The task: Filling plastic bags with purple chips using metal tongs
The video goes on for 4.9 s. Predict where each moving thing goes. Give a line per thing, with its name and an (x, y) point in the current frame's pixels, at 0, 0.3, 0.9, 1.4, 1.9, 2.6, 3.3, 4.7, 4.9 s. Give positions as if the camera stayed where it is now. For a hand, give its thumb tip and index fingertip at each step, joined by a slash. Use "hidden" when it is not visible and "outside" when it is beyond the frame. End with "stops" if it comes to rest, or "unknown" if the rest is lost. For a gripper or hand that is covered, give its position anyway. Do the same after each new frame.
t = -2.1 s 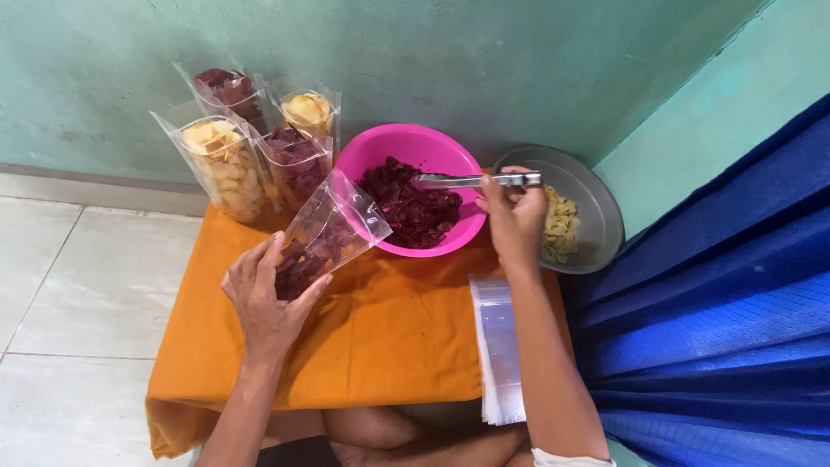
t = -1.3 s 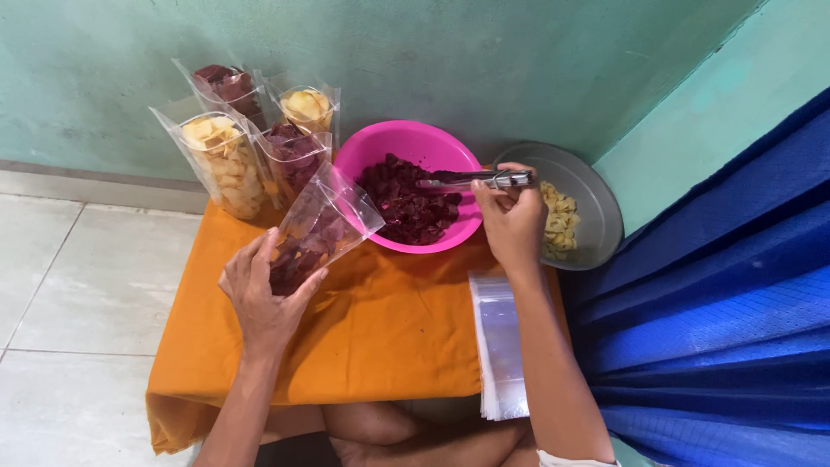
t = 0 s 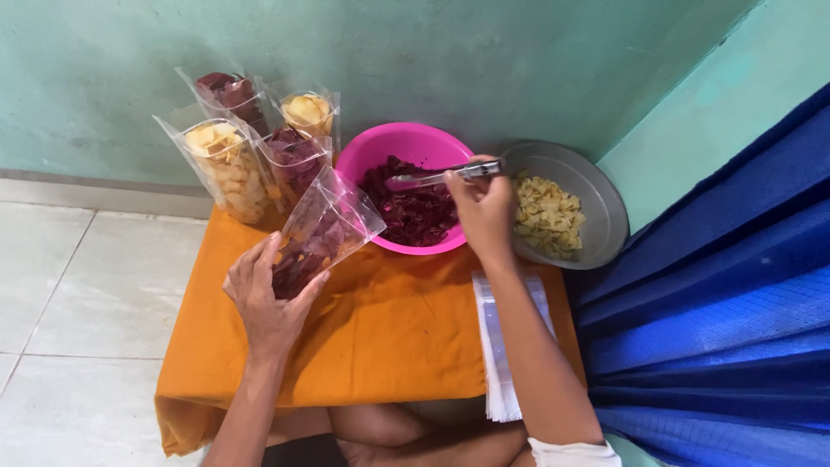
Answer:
clear zip bag partly filled with purple chips: (322, 233) (322, 234) (316, 233) (321, 234) (326, 238) (323, 236) (326, 237) (345, 238) (356, 252)
metal tongs: (445, 175) (438, 172) (446, 173) (439, 178) (446, 180) (442, 183) (466, 180) (454, 221) (454, 221)
left hand: (330, 274)/(281, 236) (330, 276)/(281, 236) (326, 272)/(277, 239) (329, 273)/(281, 237) (329, 277)/(287, 238) (329, 275)/(286, 240) (329, 277)/(288, 239) (366, 277)/(299, 236) (377, 289)/(312, 242)
right hand: (450, 175)/(473, 163) (440, 170)/(458, 162) (453, 168)/(476, 161) (444, 175)/(462, 170) (471, 171)/(488, 163) (440, 185)/(463, 171) (496, 171)/(510, 166) (394, 260)/(407, 225) (395, 244)/(393, 242)

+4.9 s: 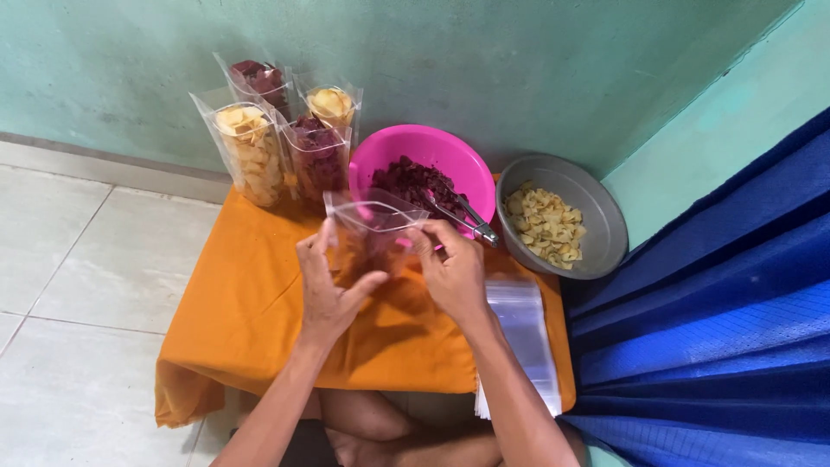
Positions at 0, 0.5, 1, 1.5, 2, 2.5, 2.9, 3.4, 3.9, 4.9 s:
clear zip bag partly filled with purple chips: (371, 236) (354, 244) (354, 237) (351, 233) (355, 236) (352, 233) (354, 242) (354, 249) (348, 242) (327, 225)
metal tongs: (462, 218) (462, 218) (462, 218) (462, 218) (462, 218) (462, 218) (462, 218) (462, 218) (462, 218) (460, 186)
left hand: (386, 274)/(330, 222) (318, 236)/(329, 235) (324, 245)/(338, 238) (325, 244)/(339, 254) (328, 249)/(338, 262) (324, 247)/(338, 255) (318, 249)/(337, 230) (303, 246)/(310, 221) (312, 226)/(325, 224) (352, 255)/(304, 193)
right hand: (410, 231)/(408, 230) (423, 252)/(417, 242) (411, 304)/(402, 296) (439, 283)/(435, 278) (466, 300)/(488, 269) (472, 295)/(489, 268) (473, 303)/(488, 268) (434, 280)/(429, 267) (387, 233)/(379, 228) (468, 192)/(485, 167)

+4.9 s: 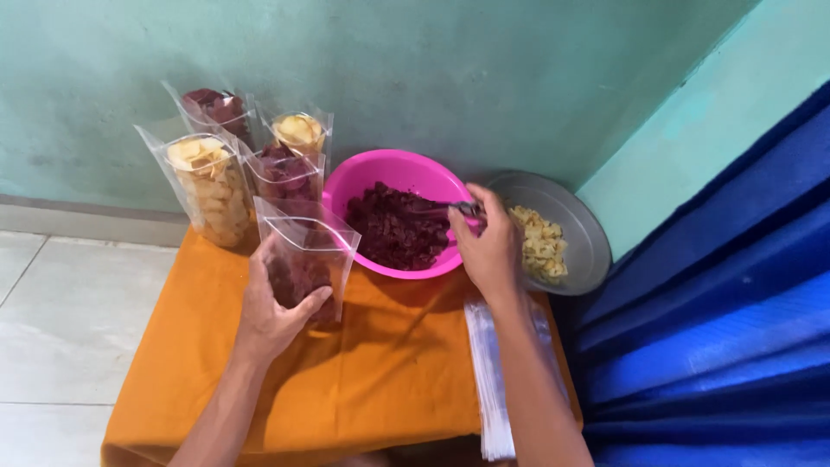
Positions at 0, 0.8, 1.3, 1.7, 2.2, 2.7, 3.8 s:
clear zip bag partly filled with purple chips: (306, 263) (327, 255) (336, 254) stops
metal tongs: (444, 210) (432, 181) (468, 167) (452, 173) (444, 179) (455, 188) (422, 205)
left hand: (336, 293)/(279, 232) (329, 285)/(287, 229) (335, 289)/(299, 228) (341, 289)/(302, 228) (336, 290)/(299, 231) (331, 283)/(304, 230) (326, 284)/(300, 236)
right hand: (453, 215)/(467, 188) (427, 184)/(443, 173) (486, 162)/(496, 154) (475, 167)/(483, 155) (438, 186)/(457, 169) (457, 185)/(469, 179) (426, 195)/(440, 197)

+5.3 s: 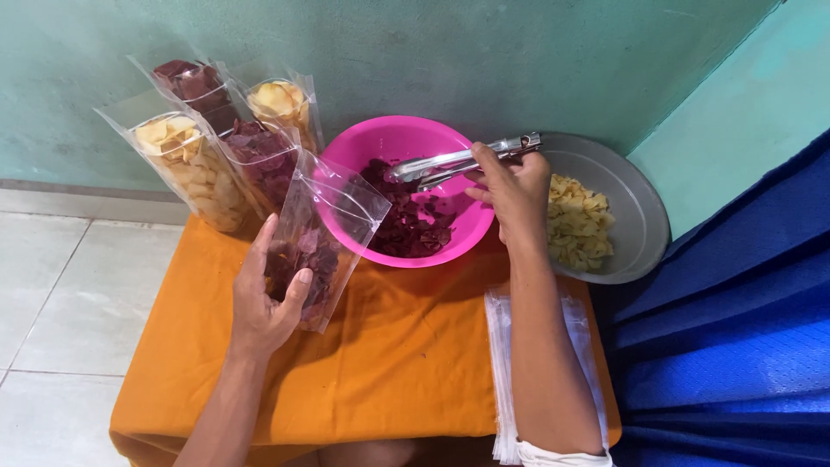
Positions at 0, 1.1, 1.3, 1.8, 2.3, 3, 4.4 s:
metal tongs: (463, 161) (474, 149) (457, 151) (455, 166) (484, 152) (464, 140) (457, 144)
right hand: (478, 149)/(499, 151) (509, 134)/(520, 128) (491, 136)/(504, 128) (462, 166)/(480, 158) (505, 137)/(518, 134) (497, 132)/(511, 123) (493, 134)/(506, 126)

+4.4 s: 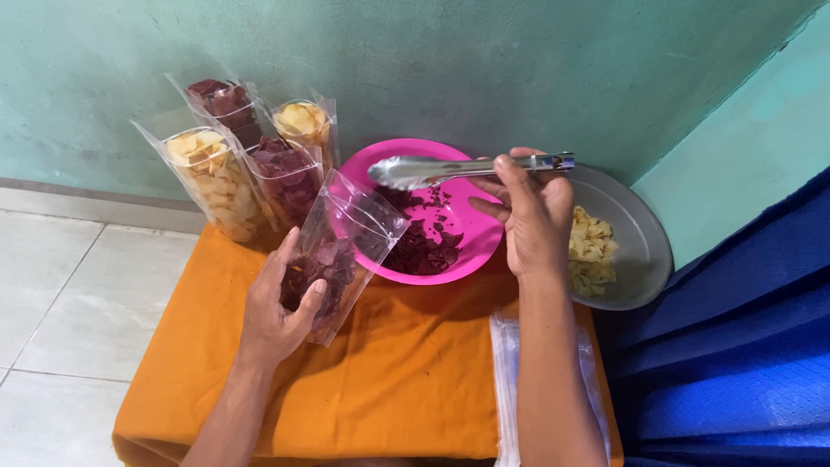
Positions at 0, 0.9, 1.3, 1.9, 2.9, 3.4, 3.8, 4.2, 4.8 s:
metal tongs: (471, 167) (480, 177) (467, 173) (466, 180) (464, 171) (464, 186) (456, 187) (494, 165) (473, 165)
right hand: (506, 160)/(518, 153) (500, 165)/(515, 162) (498, 161)/(511, 154) (470, 177)/(492, 168) (495, 158)/(506, 151) (471, 184)/(492, 176) (464, 183)/(483, 178) (529, 150)/(537, 151) (510, 154)/(519, 154)

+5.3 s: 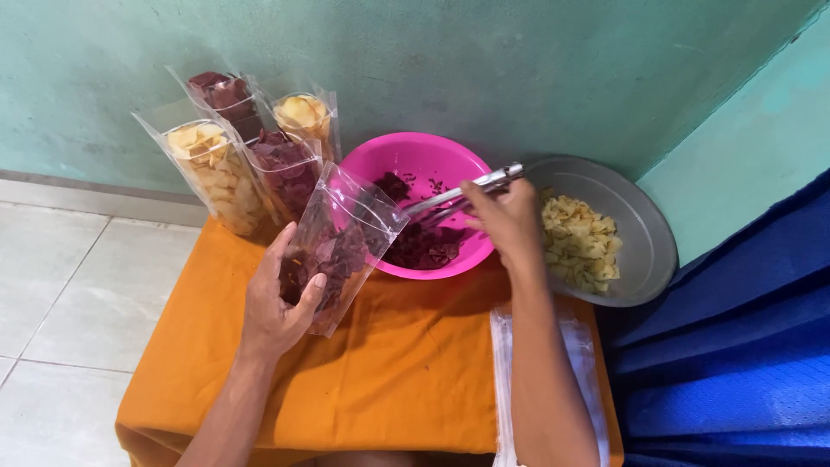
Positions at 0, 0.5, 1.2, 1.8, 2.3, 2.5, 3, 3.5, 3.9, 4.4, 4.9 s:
metal tongs: (460, 195) (468, 184) (465, 172) (453, 187) (502, 186) (470, 193) (463, 191) (497, 173) (470, 166) (471, 183) (499, 166)
right hand: (464, 185)/(484, 184) (482, 170)/(506, 173) (470, 169)/(491, 167) (451, 185)/(472, 168) (487, 189)/(512, 170) (472, 194)/(489, 190) (458, 190)/(477, 183) (516, 162)/(537, 152) (504, 159)/(523, 145) (471, 180)/(495, 165) (531, 160)/(546, 153)

